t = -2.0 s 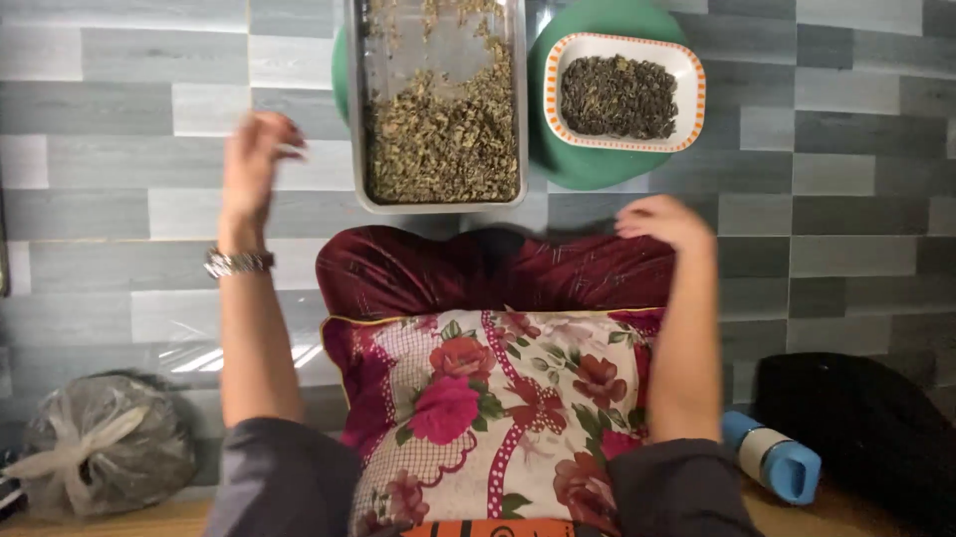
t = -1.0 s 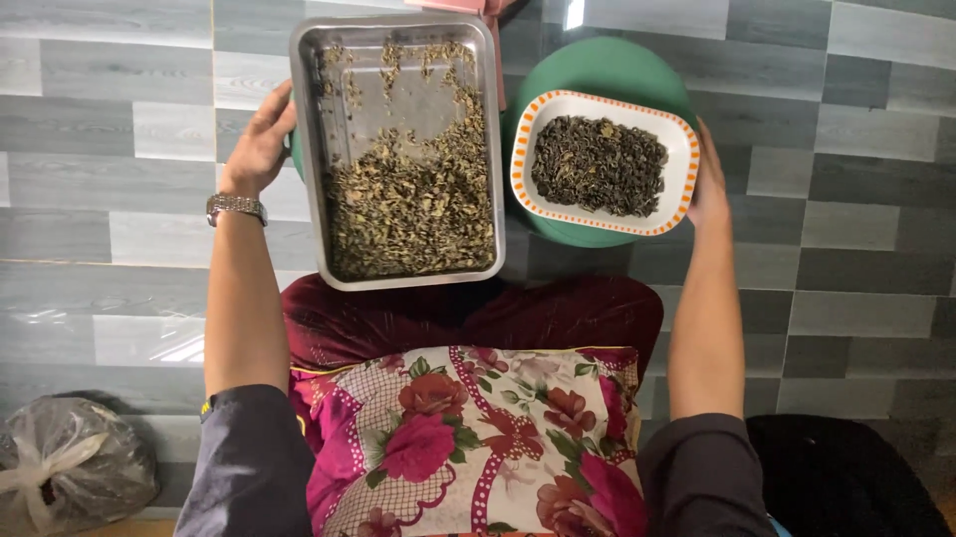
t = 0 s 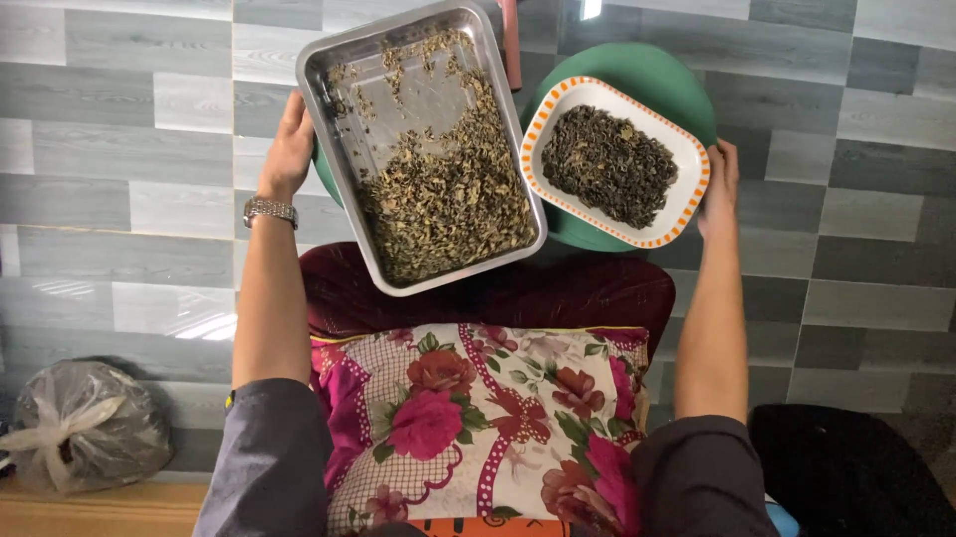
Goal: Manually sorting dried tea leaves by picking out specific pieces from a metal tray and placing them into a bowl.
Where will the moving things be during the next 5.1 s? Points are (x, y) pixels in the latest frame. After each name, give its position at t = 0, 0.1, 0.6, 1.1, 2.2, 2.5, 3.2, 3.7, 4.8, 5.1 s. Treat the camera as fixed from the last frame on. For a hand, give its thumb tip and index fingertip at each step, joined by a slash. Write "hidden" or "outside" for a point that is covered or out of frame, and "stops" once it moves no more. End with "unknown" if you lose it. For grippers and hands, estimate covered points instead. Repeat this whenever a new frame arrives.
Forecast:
rectangular metal tray: (421, 146) (422, 149) (430, 159) (433, 178) (421, 175) (435, 177) (438, 173) (430, 179) (426, 188) (426, 188)
white bowl with orange-striped rim: (614, 161) (614, 161) (614, 161) (614, 168) (599, 162) (602, 167) (597, 159) (596, 163) (598, 177) (598, 177)
round green stool: (327, 173) (328, 181) (338, 205) (341, 238) (308, 192) stops
round green stool: (618, 146) (617, 148) (616, 165) (616, 186) (605, 174) stops
left hand: (319, 100)/(328, 98) (318, 110)/(328, 105) (321, 138)/(318, 140) (323, 172)/(316, 166) (356, 213)/(321, 188) (371, 202)/(340, 165) (359, 177)/(340, 156) (350, 177)/(334, 157) (460, 234)/(448, 196) (448, 223)/(443, 208)
right hand: (714, 148)/(707, 143) (712, 154)/(706, 150) (706, 179)/(705, 175) (705, 198)/(704, 191) (645, 216)/(653, 215) (632, 230)/(649, 218) (623, 231)/(648, 209) (627, 237)/(649, 215) (473, 256)/(469, 209) (467, 250)/(462, 215)

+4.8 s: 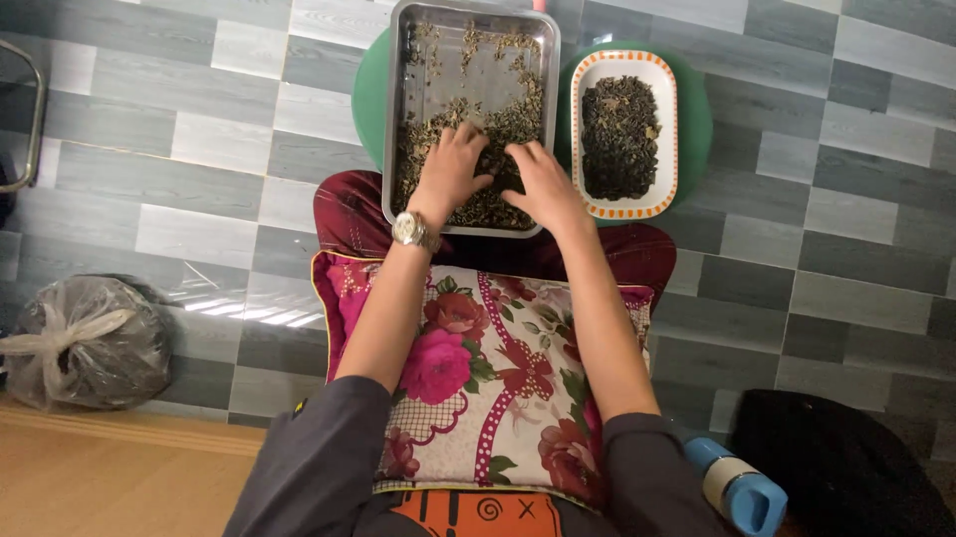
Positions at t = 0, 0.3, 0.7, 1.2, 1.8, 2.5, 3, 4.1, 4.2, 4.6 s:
left hand: (492, 181)/(485, 144) (482, 169)/(480, 154) (492, 167)/(488, 161) (493, 160)/(494, 156) (489, 156)/(491, 155) (465, 161)/(466, 158) (488, 173)/(484, 167) (494, 184)/(478, 169) (484, 181)/(465, 168) (473, 178)/(462, 168)
right hand: (505, 194)/(507, 149) (500, 189)/(499, 155) (504, 170)/(503, 158) (500, 166)/(501, 154) (500, 162)/(499, 146) (521, 156)/(514, 144) (512, 164)/(506, 159) (504, 164)/(501, 154) (508, 162)/(505, 154) (545, 150)/(544, 144)

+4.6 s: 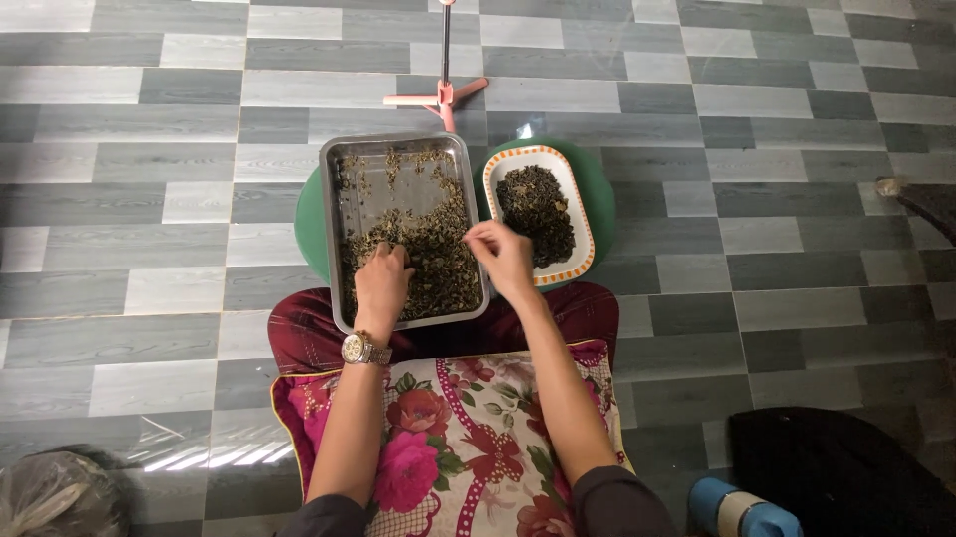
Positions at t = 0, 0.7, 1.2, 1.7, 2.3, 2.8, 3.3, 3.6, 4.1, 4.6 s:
left hand: (415, 274)/(403, 267) (390, 241)/(389, 247) (403, 246)/(399, 248) (421, 267)/(409, 259) (422, 271)/(417, 270) (430, 261)/(426, 262) (427, 251)/(429, 253) (415, 246)/(415, 251) (432, 255)/(429, 256) (395, 266)/(380, 253)
right hand: (469, 239)/(467, 234) (486, 242)/(489, 230) (441, 284)/(440, 263) (444, 273)/(446, 268) (439, 283)/(437, 270) (443, 261)/(440, 255) (447, 252)/(441, 245) (446, 253)/(445, 242) (454, 245)/(450, 239) (437, 265)/(424, 227)

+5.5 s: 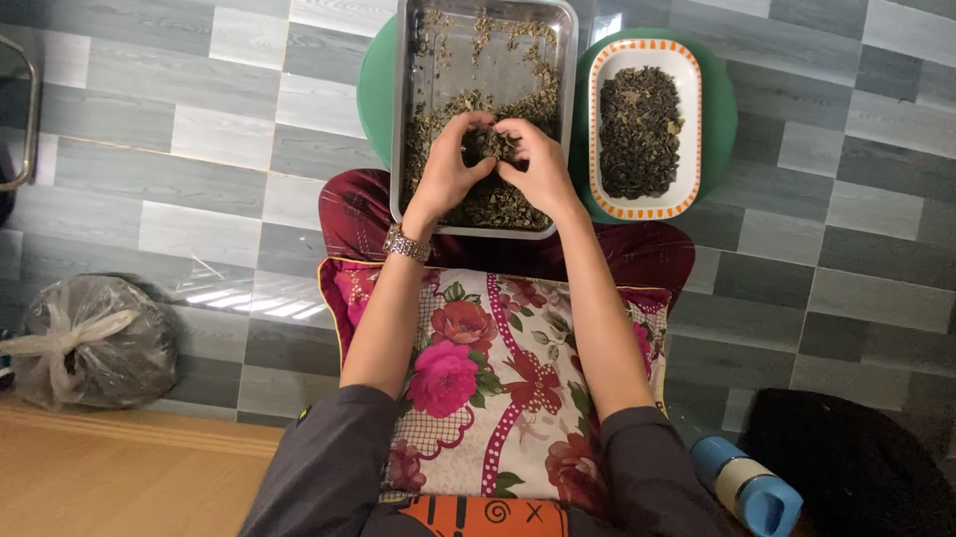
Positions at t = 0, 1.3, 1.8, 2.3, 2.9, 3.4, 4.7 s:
small clump of dried tea leaves: (488, 146) (505, 140) (515, 135) (507, 137) (495, 136) (504, 133) (510, 139)
left hand: (493, 155)/(491, 114) (491, 141)/(489, 128) (502, 136)/(497, 131) (499, 141)/(496, 135) (488, 139)/(487, 139) (492, 135)/(492, 136) (500, 144)/(507, 155)
right hand: (494, 161)/(494, 122) (508, 145)/(505, 125) (511, 141)/(505, 123) (505, 142)/(499, 124) (500, 141)/(498, 127) (507, 135)/(508, 122) (507, 143)/(506, 130)

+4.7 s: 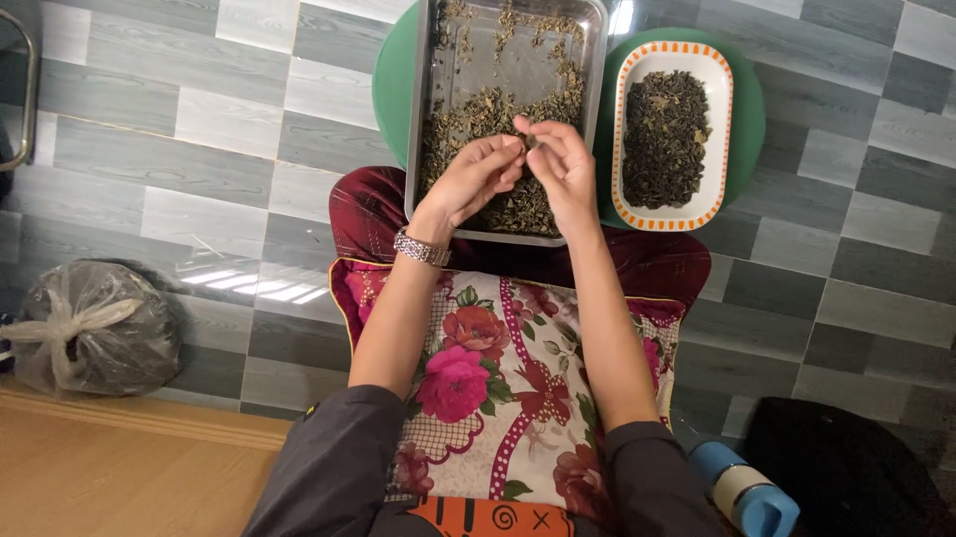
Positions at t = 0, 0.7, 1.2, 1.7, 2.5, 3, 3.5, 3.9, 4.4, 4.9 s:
left hand: (516, 145)/(523, 157) (525, 143)/(526, 154) (530, 138)/(541, 135) (503, 129)/(509, 125) (507, 129)/(515, 125) (508, 126)/(515, 123) (506, 130)/(514, 125) (506, 130)/(515, 125) (508, 130)/(515, 127) (547, 156)/(546, 132)
right hand: (525, 146)/(524, 132) (532, 150)/(531, 145) (579, 137)/(581, 135) (704, 157)/(717, 162) (686, 140)/(700, 120) (615, 134)/(614, 135) (649, 126)/(644, 106) (647, 123)/(643, 107) (672, 122)/(667, 105) (556, 151)/(549, 136)

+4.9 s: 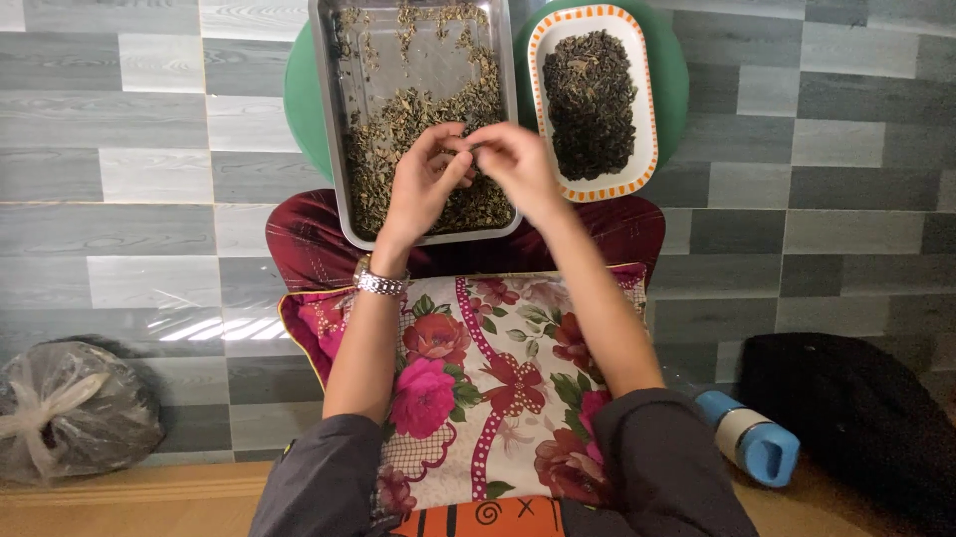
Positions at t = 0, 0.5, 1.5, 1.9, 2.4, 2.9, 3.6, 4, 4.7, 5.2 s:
large olive-colored dried leaf: hidden hidden hidden hidden hidden hidden hidden hidden (583, 89) (509, 135)
left hand: (467, 156)/(462, 131) (458, 145)/(461, 146) (416, 138)/(418, 139) (422, 139)/(422, 137) (433, 141)/(431, 141) (462, 151)/(448, 133) (432, 138)/(427, 135) (426, 148)/(423, 138) (427, 151)/(429, 144) (462, 150)/(458, 120)
right hand: (476, 149)/(466, 135) (466, 153)/(461, 140) (574, 75)/(585, 54) (575, 76)/(583, 69) (608, 65)/(614, 59) (503, 133)/(506, 128) (591, 128)/(590, 127) (580, 109)/(595, 93) (586, 101)/(591, 107) (515, 146)/(513, 135)

